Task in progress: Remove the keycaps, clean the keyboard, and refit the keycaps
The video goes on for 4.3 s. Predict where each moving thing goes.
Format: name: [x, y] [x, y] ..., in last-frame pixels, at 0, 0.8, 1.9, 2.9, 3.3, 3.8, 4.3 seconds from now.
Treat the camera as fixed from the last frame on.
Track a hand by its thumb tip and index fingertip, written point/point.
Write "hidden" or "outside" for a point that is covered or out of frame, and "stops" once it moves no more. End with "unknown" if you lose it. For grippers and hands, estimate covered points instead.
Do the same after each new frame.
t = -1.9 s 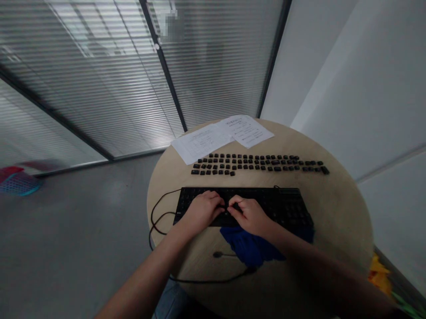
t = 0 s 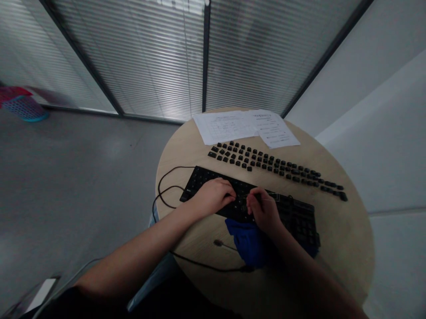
wire keycap puller: [258, 198] [296, 187] [314, 196] [257, 200] [252, 203] [261, 199] [250, 204]
small black keycap: hidden [245, 203] [254, 166] [258, 169] stops
left hand: [233, 199]/[235, 200] [239, 206]/[247, 204] [252, 169]/[253, 166] [231, 202]/[236, 197] stops
right hand: [248, 196]/[249, 199] [296, 182]/[289, 186] [307, 190]/[303, 194] [247, 199]/[246, 201] [245, 203]/[243, 206] [250, 197]/[249, 201] [244, 204]/[242, 207]

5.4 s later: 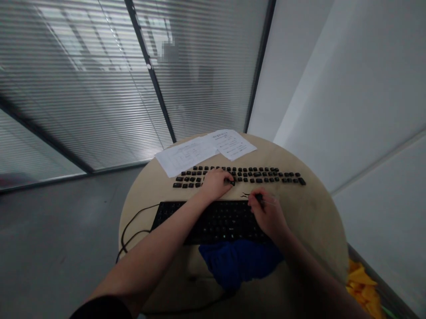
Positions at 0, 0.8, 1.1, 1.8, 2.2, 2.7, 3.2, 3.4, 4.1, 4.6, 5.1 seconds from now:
wire keycap puller: [258, 197] [257, 206] [237, 216] [226, 224] [235, 219] [261, 197] [257, 200] [258, 200] [238, 214] [237, 215] [240, 219]
left hand: [230, 186]/[232, 183] [222, 187]/[223, 182] [209, 219]/[215, 214] [214, 227]/[217, 221] [215, 226]/[218, 220] [232, 190]/[233, 186] [233, 188]/[233, 184] [233, 188]/[233, 183] [217, 223]/[221, 219] [217, 225]/[222, 219] [220, 225]/[223, 220]
right hand: [249, 197]/[249, 200] [250, 201]/[248, 208] [230, 216]/[229, 223] [221, 222]/[219, 229] [226, 218]/[225, 226] [260, 195]/[257, 201] [251, 199]/[248, 206] [252, 198]/[249, 206] [230, 214]/[229, 223] [229, 215]/[229, 224] [232, 218]/[230, 226]

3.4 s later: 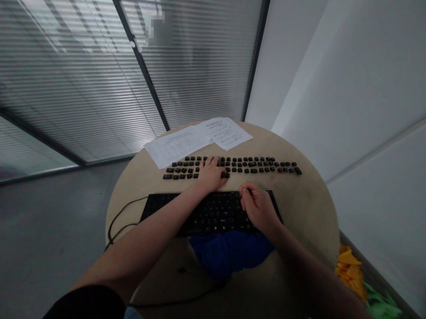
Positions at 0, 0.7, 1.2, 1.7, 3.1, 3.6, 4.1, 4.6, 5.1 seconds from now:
wire keycap puller: [249, 192] [229, 206] [228, 208] [230, 211] [258, 201] [238, 205] [233, 205] [230, 212] [237, 210]
left hand: [225, 179]/[226, 174] [207, 216]/[212, 211] [208, 218]/[213, 211] [211, 218]/[214, 213] [230, 178]/[231, 172] [211, 212]/[216, 209] [213, 216]/[217, 212] stops
right hand: [243, 190]/[240, 198] [220, 207]/[219, 215] [220, 207]/[219, 216] [222, 211]/[221, 219] [252, 197]/[248, 205] [229, 205]/[229, 214] [226, 206]/[225, 215] [223, 212]/[222, 221] [229, 208]/[227, 217]

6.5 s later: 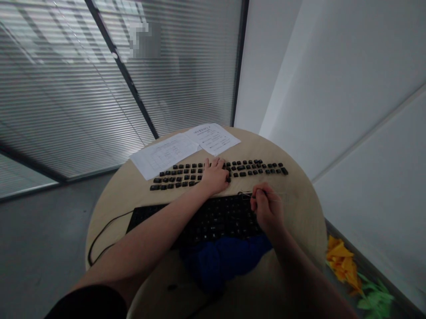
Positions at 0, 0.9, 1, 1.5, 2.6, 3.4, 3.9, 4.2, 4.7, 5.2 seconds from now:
wire keycap puller: [260, 193] [257, 194] [257, 194] [258, 195] [234, 209] [236, 215] [239, 214] [239, 212] [247, 207] [246, 208]
left hand: [228, 183]/[226, 179] [225, 181]/[227, 182] [226, 181]/[227, 181] [228, 181]/[229, 182] [215, 223]/[217, 218] [215, 223]/[215, 221] [215, 221]/[215, 219] [215, 220]/[215, 218] [217, 218]/[216, 217] [219, 220]/[220, 217]
right hand: [256, 192]/[253, 198] [251, 192]/[248, 200] [251, 193]/[248, 200] [252, 193]/[247, 201] [225, 211]/[226, 219] [229, 213]/[227, 223] [229, 210]/[228, 219] [231, 209]/[229, 218] [239, 206]/[238, 213] [238, 206]/[238, 215]

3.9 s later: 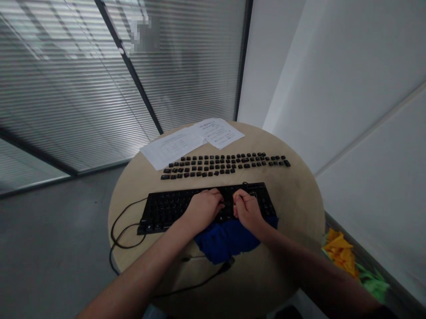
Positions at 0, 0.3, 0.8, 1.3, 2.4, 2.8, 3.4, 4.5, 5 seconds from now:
wire keycap puller: [244, 199] [243, 198] [251, 194] [250, 194] [250, 193] [247, 194] [246, 195] [250, 196] [256, 191]
left hand: [221, 206]/[221, 205] [221, 205]/[221, 203] [223, 204]/[222, 203] [225, 205]/[225, 203] [226, 205]/[232, 203] [226, 206]/[233, 203] [227, 205]/[233, 203] [225, 196]/[232, 197] [215, 205]/[219, 201]
right hand: [235, 196]/[233, 204] [236, 195]/[234, 203] [243, 192]/[243, 199] [242, 192]/[242, 200] [241, 196]/[241, 202] [240, 197]/[239, 203] [240, 197]/[240, 203] [240, 197]/[240, 203] [248, 189]/[245, 200]

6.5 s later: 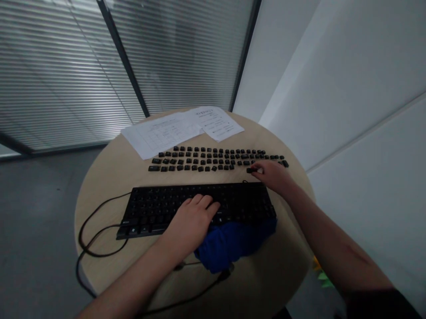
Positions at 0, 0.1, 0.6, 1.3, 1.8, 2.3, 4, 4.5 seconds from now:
wire keycap puller: hidden hidden hidden [287, 181] [280, 193] [273, 193] [282, 197] [283, 197]
wide black keycap: [252, 170] [246, 168] [238, 166] [240, 166] [240, 166] [240, 166] hidden hidden
left hand: [207, 214]/[218, 207] [202, 212]/[213, 202] [191, 208]/[199, 202] [218, 238]/[221, 236] [254, 232]/[257, 220] [256, 229]/[257, 212] [252, 169]/[253, 168] [250, 166]/[249, 167]
right hand: [252, 174]/[251, 172] [247, 171]/[246, 169] [241, 170]/[240, 168] [289, 168]/[269, 171] [271, 188]/[269, 193] [265, 191]/[262, 197] [279, 191]/[274, 195] [278, 191]/[273, 196]

